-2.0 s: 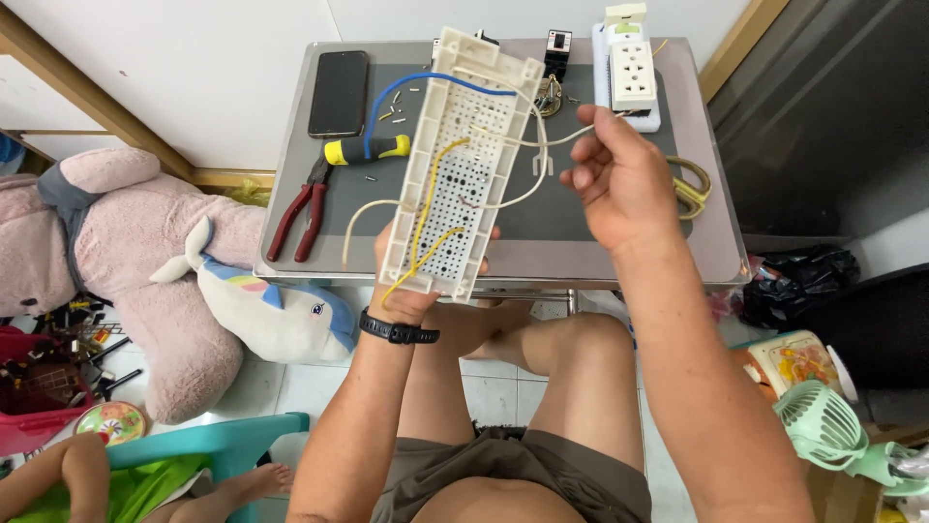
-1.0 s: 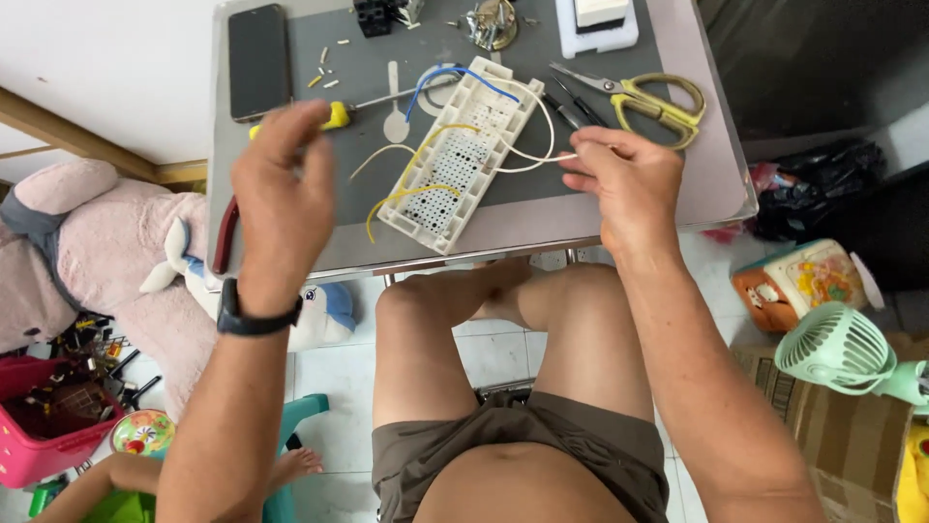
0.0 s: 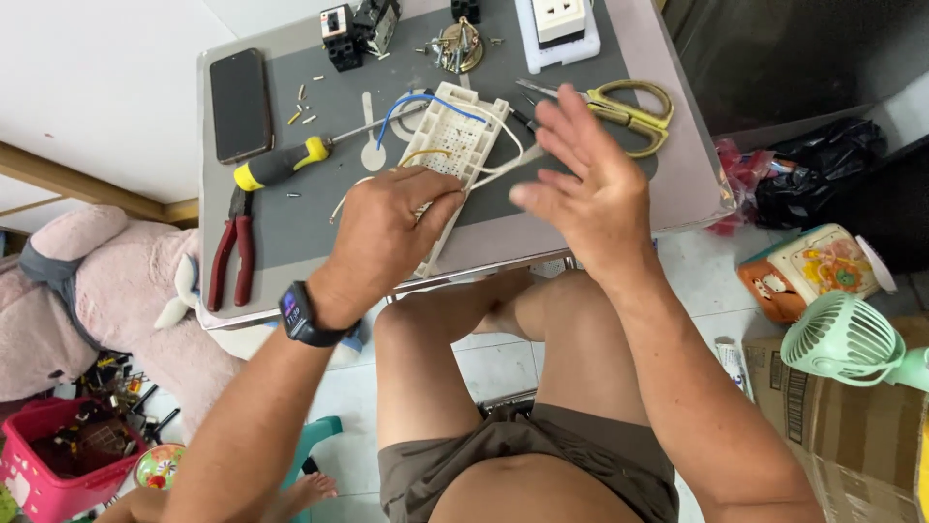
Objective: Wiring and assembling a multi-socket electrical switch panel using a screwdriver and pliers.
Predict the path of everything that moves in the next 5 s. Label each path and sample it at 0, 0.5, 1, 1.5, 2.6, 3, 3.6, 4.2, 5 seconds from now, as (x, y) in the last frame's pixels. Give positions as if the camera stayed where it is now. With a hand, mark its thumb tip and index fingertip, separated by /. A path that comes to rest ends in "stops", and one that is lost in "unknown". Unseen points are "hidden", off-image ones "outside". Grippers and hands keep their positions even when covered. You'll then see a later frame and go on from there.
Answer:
white socket panel with wires: (447, 160) (411, 196) stops
left hand: (458, 193)/(461, 191) (467, 53)/(431, 89) (482, 178)/(487, 181) (459, 154)/(454, 138) (466, 156)/(470, 137) (453, 110)/(440, 88) (400, 128)/(382, 165) (399, 179)/(392, 151) (345, 196)/(337, 198)
right hand: (517, 194)/(559, 100) (475, 57)/(464, 46) (516, 49)/(504, 36) (468, 127)/(459, 108) (470, 127)/(463, 117) (451, 123)/(464, 126) (411, 123)/(426, 137) (410, 155)/(426, 164) (440, 129)/(449, 139)

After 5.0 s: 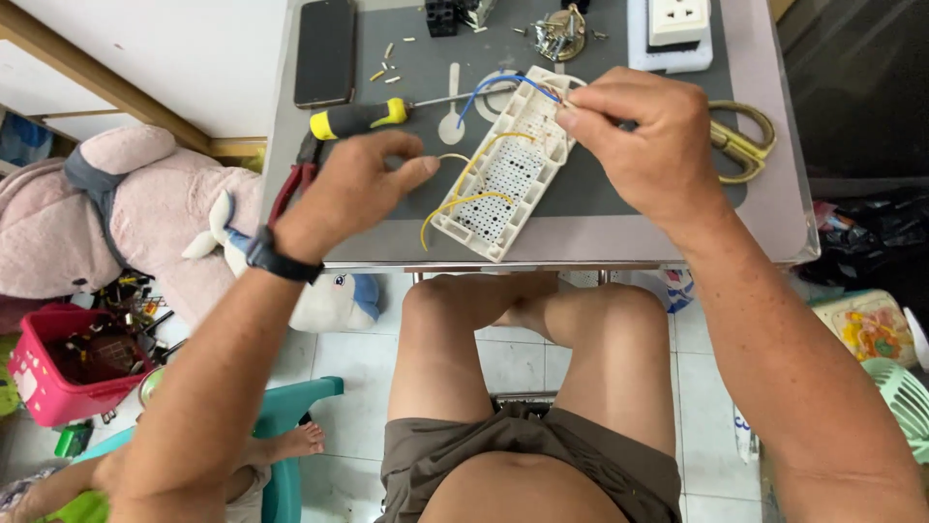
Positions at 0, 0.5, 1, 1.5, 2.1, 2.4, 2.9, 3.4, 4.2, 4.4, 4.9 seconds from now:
white socket panel with wires: (508, 163) (512, 162) (528, 162) (522, 165) (622, 163) (583, 158) outside outside (741, 3) stops
yellow and black screwdriver: (386, 112) (386, 112) (386, 112) (386, 112) (386, 112) (386, 112) (386, 112) (386, 112) (386, 112) (374, 61) (368, 78)
left hand: (434, 160)/(422, 162) (461, 137)/(469, 141) (439, 151)/(440, 116) (501, 179)/(479, 162) (608, 320)/(603, 301) (569, 228)/(526, 157) (510, 213)/(512, 187) (485, 202)/(493, 200) (470, 194)/(473, 205) (422, 125)/(428, 121) (350, 89)/(389, 69)
right hand: (560, 109)/(567, 121) (476, 178)/(474, 174) (497, 180)/(494, 175) (540, 241)/(537, 221) (605, 203)/(551, 186) (594, 195)/(609, 142) outside outside (774, 64)/(756, 73) (648, 162)/(654, 156) (644, 176)/(654, 150)

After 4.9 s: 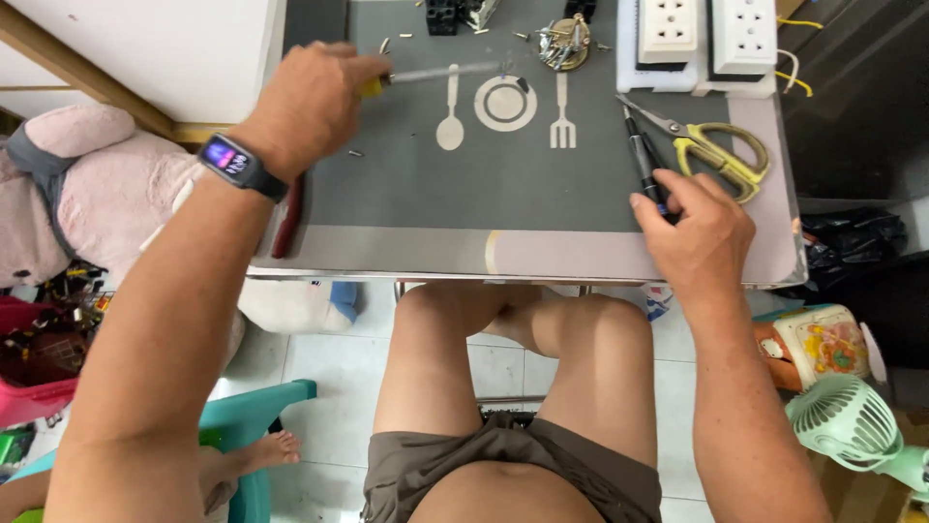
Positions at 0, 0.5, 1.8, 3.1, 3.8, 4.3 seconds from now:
yellow and black screwdriver: (370, 84) (310, 88) (443, 153) stops
small dark metal screw: (356, 153) (356, 153) hidden (425, 77) stops
left hand: (342, 89)/(385, 70) (310, 107)/(318, 78) (357, 155)/(350, 161) (417, 68)/(424, 68) (567, 18)/(541, 10) outside

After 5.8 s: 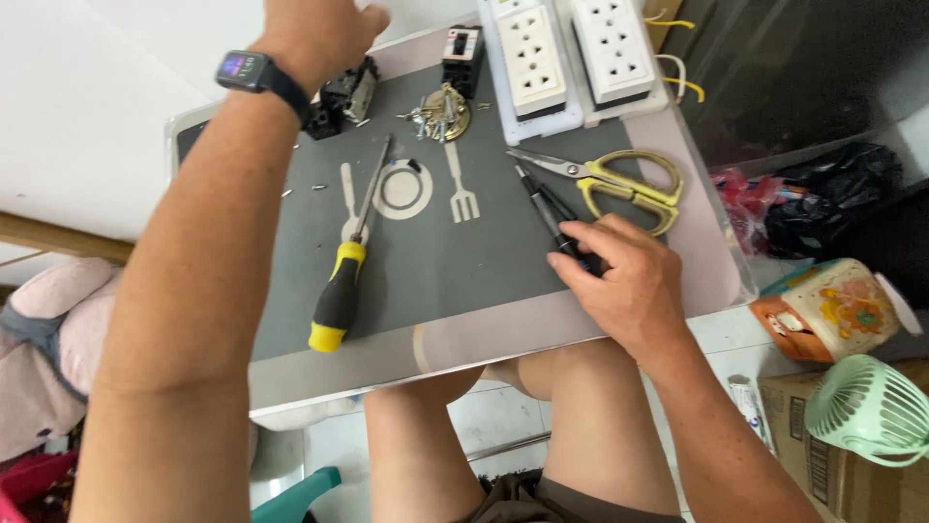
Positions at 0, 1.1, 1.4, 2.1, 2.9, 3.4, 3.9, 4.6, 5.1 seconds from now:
precision screwdriver with blue cap: (552, 215) (543, 220) (542, 223) (544, 225) (570, 204) (547, 222) (544, 304) (506, 285) (465, 296)
opened black circuit breaker: (353, 92) (387, 302) (428, 301) (437, 304) (438, 313) (430, 315) (407, 280) stops
right hand: (560, 252)/(565, 228) (558, 252)/(550, 225) (552, 259)/(549, 231) (549, 259)/(549, 235) (600, 201)/(609, 176) (595, 184)/(598, 184) (584, 244)/(598, 261) (544, 273)/(555, 267) (487, 286)/(499, 290)

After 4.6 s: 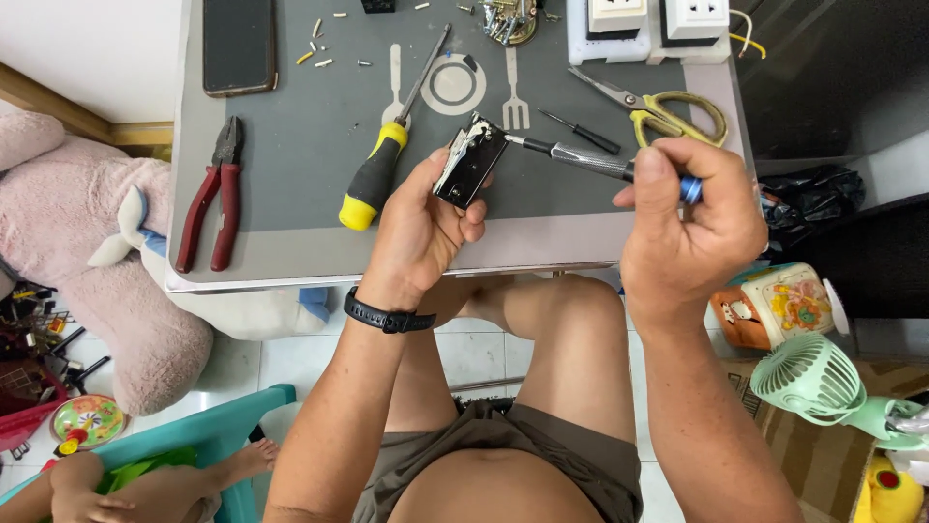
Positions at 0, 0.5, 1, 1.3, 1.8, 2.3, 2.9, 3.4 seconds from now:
precision screwdriver with blue cap: (602, 164) (566, 164) (527, 151) (526, 155) (525, 139) (541, 116) (538, 107) (522, 107)
left hand: (444, 152)/(472, 158) (445, 152)/(470, 152) (452, 158)/(454, 121) (450, 164)/(465, 127) (443, 164)/(463, 130) (438, 161)/(459, 127) stops
right hand: (654, 150)/(655, 153) (595, 154)/(603, 162) (548, 137)/(558, 122) (551, 141)/(538, 109) (544, 130)/(518, 89) (529, 110)/(513, 79) (526, 100)/(505, 55) (527, 101)/(477, 44)

